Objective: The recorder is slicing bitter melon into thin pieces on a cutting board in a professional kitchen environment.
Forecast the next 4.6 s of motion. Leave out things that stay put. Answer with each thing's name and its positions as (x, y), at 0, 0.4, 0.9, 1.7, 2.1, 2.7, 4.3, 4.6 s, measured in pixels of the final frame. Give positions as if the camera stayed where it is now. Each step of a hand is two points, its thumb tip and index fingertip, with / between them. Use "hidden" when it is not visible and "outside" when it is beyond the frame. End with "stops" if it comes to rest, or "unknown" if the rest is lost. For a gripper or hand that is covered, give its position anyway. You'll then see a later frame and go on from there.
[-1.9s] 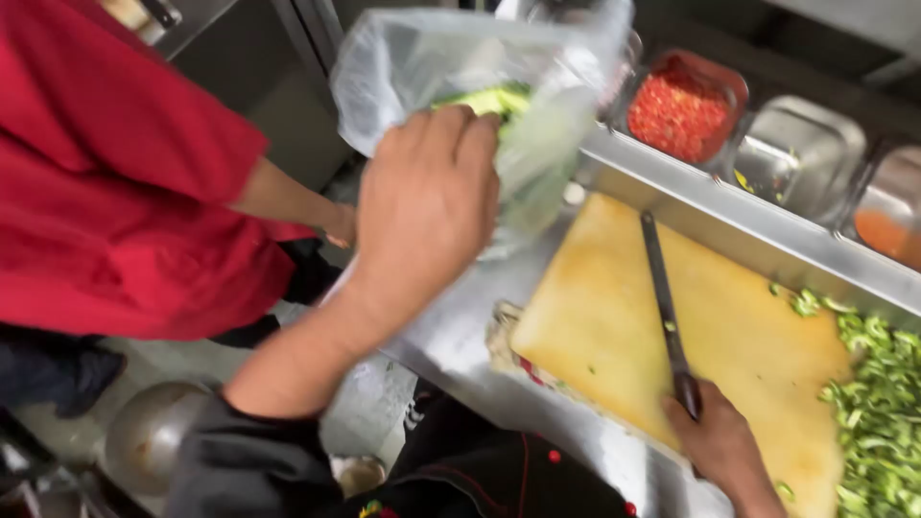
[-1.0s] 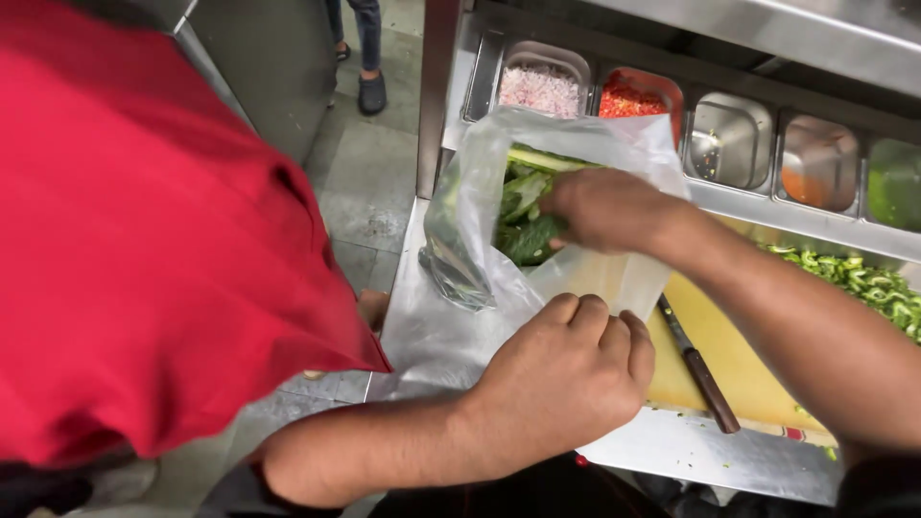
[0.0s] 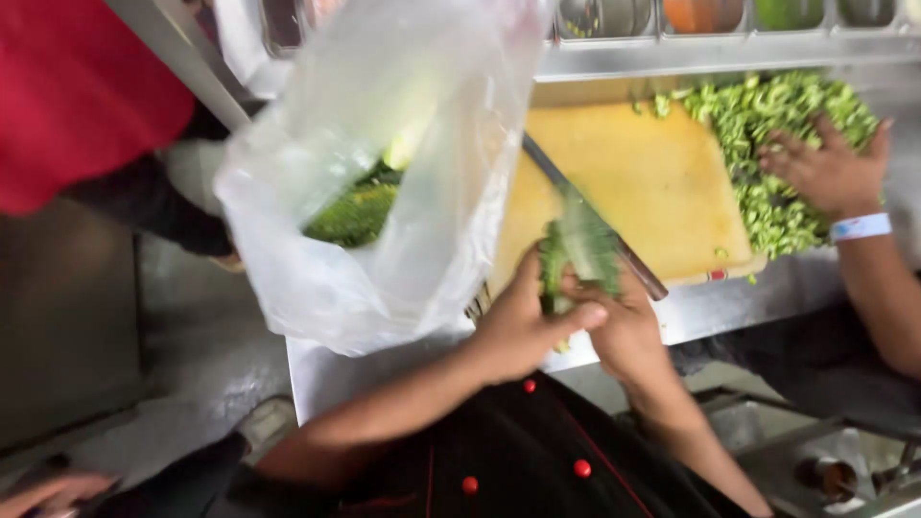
stack of bitter melon halves: (576, 259) (602, 313) (592, 318) (584, 314) (576, 322) (514, 315) (543, 336) (525, 331)
pale bitter melon half: hidden hidden hidden hidden hidden (729, 176) (622, 278) (622, 278)
pale bitter melon half: hidden hidden hidden hidden hidden (652, 141) (627, 266) (627, 266)
left hand: (596, 318)/(563, 240) (586, 337)/(602, 296) (601, 355)/(585, 298) (585, 339)/(584, 300) (583, 345)/(577, 307) (522, 332)/(502, 282) (540, 363)/(531, 324) (528, 360)/(519, 329)
right hand: (574, 299)/(580, 274) (648, 414)/(637, 376) (591, 335)/(585, 287) (359, 150)/(338, 131) (417, 179)/(365, 149) (699, 209)/(704, 181) unknown

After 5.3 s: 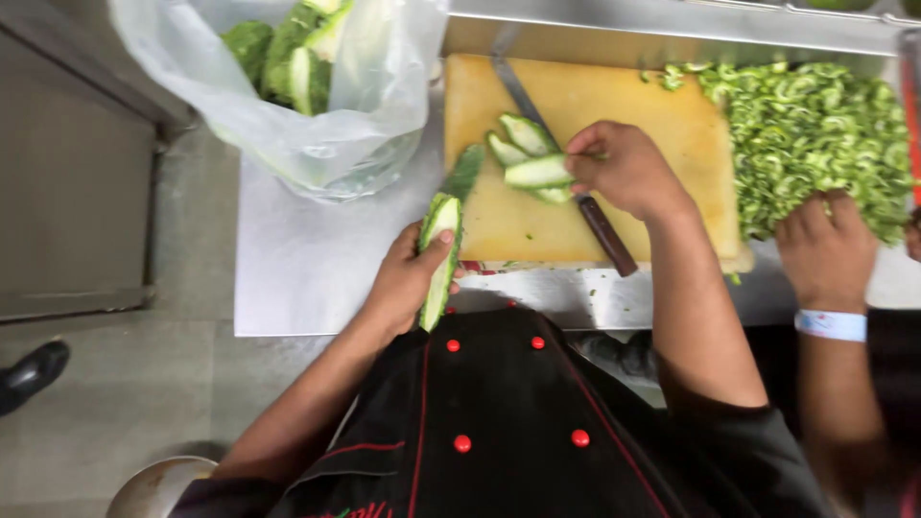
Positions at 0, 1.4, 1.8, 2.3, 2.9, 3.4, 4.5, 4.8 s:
stack of bitter melon halves: (439, 259) (478, 257) (441, 273) (456, 266) (477, 265) (468, 277) (531, 252) (533, 233)
dark green bitter melon half: (462, 173) (462, 173) (438, 207) (464, 298) hidden hidden hidden hidden
pale bitter melon half: (509, 154) (509, 154) (509, 154) (509, 154) (509, 154) (527, 219) hidden hidden
left hand: (449, 233)/(451, 227) (500, 263)/(481, 228) (458, 270)/(447, 244) (464, 269)/(456, 232) (485, 287)/(464, 233) (467, 281)/(446, 218) (500, 262)/(495, 247) (525, 276)/(509, 237)
right hand: (567, 161)/(571, 154) (538, 265)/(536, 260) (505, 197)/(474, 180) (484, 273)/(478, 261) (494, 260)/(512, 256) (524, 236)/(551, 210) (563, 240)/(560, 180) (563, 224)/(556, 188)

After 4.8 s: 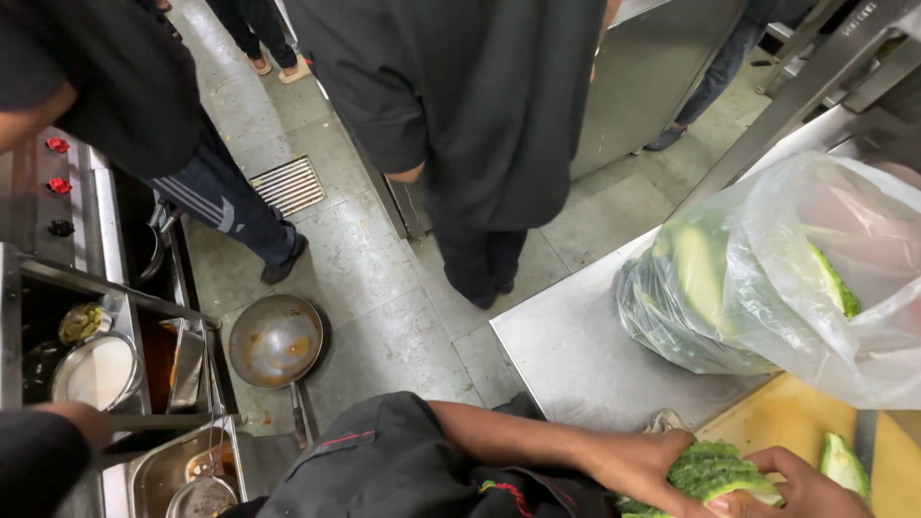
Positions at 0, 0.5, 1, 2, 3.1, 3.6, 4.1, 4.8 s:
stack of bitter melon halves: (705, 479) (688, 493) (626, 395) (665, 449) (695, 503) (708, 492) (805, 476) (825, 497)
pale bitter melon half: (843, 466) (843, 466) (843, 466) outside hidden hidden hidden hidden
left hand: (701, 511)/(694, 459) (676, 516)/(665, 496) (629, 387)/(659, 417) (681, 470)/(686, 418) outside/(712, 477) (716, 505)/(739, 450) (813, 481)/(860, 481) (807, 503)/(836, 484)
right hand: (725, 502)/(746, 470) (706, 494)/(731, 474) outside outside (739, 506)/(776, 494) outside outside (795, 507)/(858, 514)

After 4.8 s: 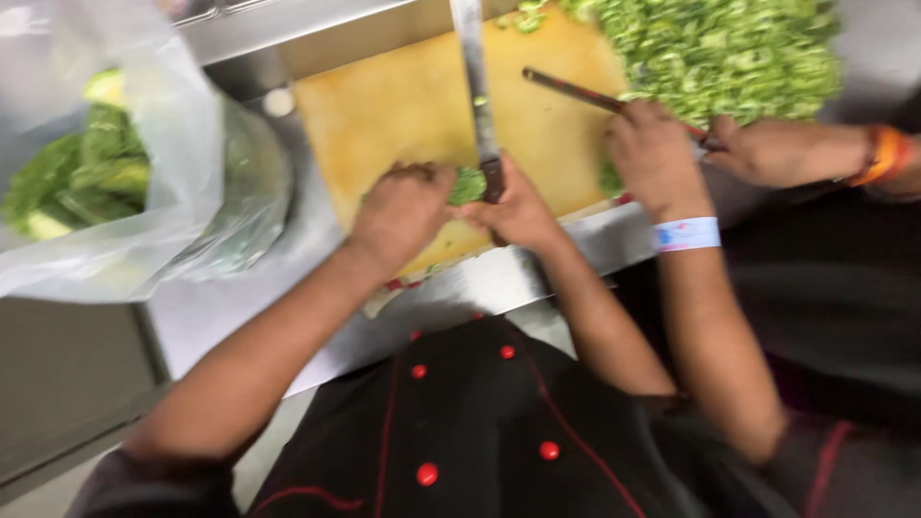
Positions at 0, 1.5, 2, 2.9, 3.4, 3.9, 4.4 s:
long knife with brown handle: (481, 108) (430, 244) (404, 235) (407, 235) (406, 235) (393, 242) (408, 230)
stack of bitter melon halves: (449, 187) (389, 197) (356, 194) (388, 194) (390, 196) (387, 194) (391, 185)
left hand: (451, 203)/(440, 174) (414, 166)/(425, 163) (420, 162)/(428, 163) (418, 161)/(426, 160) (425, 160)/(428, 160) (422, 161)/(427, 160) (419, 177)/(423, 165)
right hand: (461, 207)/(476, 158) (474, 288)/(493, 268) (469, 288)/(494, 277) (469, 288)/(492, 278) (462, 279)/(483, 270) (448, 277)/(467, 263) (448, 270)/(468, 253)

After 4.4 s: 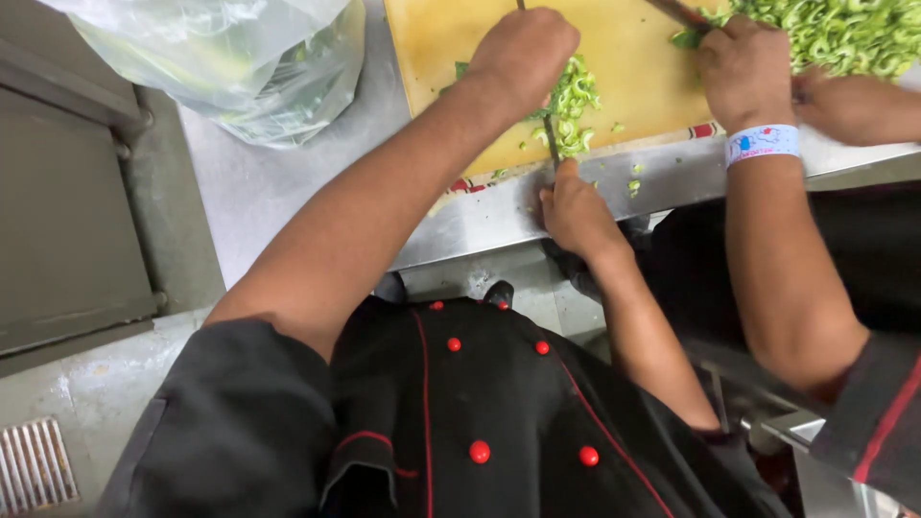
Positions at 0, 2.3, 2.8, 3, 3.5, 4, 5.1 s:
long knife with brown handle: (550, 132) (551, 139) (550, 145) (596, 130) (574, 126) (549, 131) (561, 139)
stack of bitter melon halves: (507, 86) (531, 101) (531, 110) (537, 107) (536, 107) (534, 103) (541, 110)
left hand: (540, 81)/(550, 66) (564, 51)/(559, 47) (555, 57)/(549, 63) (558, 62)/(551, 75) (563, 68)/(551, 77) (557, 72)/(550, 73) (553, 55)/(551, 52)
right hand: (546, 193)/(567, 177) (550, 192)/(570, 190) (545, 189)/(568, 184) (580, 203)/(606, 208) (563, 194)/(589, 187) (547, 184)/(569, 175) (560, 191)/(582, 183)

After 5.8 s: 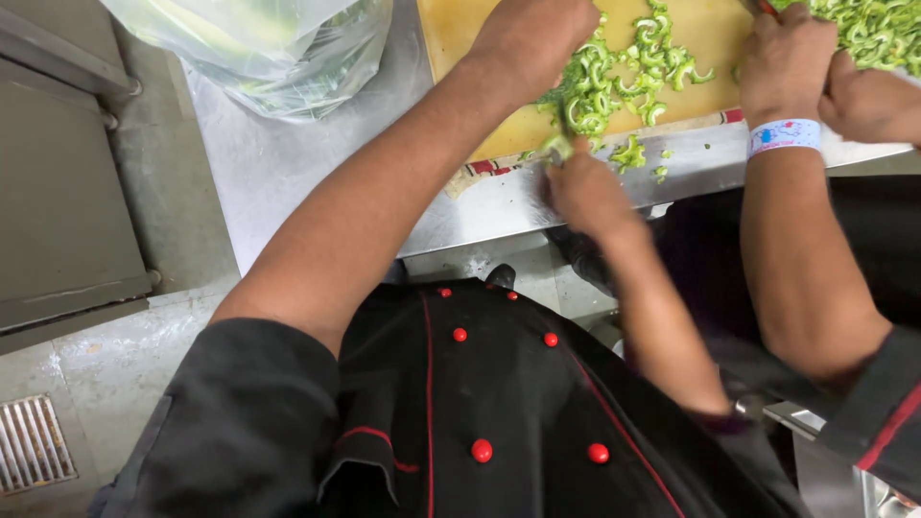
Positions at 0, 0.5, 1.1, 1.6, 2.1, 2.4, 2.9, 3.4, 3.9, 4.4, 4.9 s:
long knife with brown handle: (564, 118) (564, 123) (566, 121) (558, 120) (637, 85) (590, 120) (564, 127) (572, 119) (581, 126) (584, 129) (560, 117)
left hand: (558, 57)/(561, 56) (563, 61)/(563, 58) (559, 68)/(559, 57) (557, 68)/(563, 57) (555, 77)/(562, 60) (555, 74)/(559, 65) (568, 66)/(560, 60) (557, 78)/(565, 52) (556, 73)/(570, 56) (555, 80)/(569, 58) (558, 64)/(570, 54)
right hand: (560, 171)/(582, 164) (562, 173)/(584, 166) (561, 175)/(584, 168) (548, 172)/(574, 157) (619, 161)/(642, 163) (586, 182)/(610, 173) (558, 174)/(580, 165) (568, 174)/(592, 164) (575, 188)/(598, 179) (576, 187)/(601, 180) (549, 165)/(573, 153)

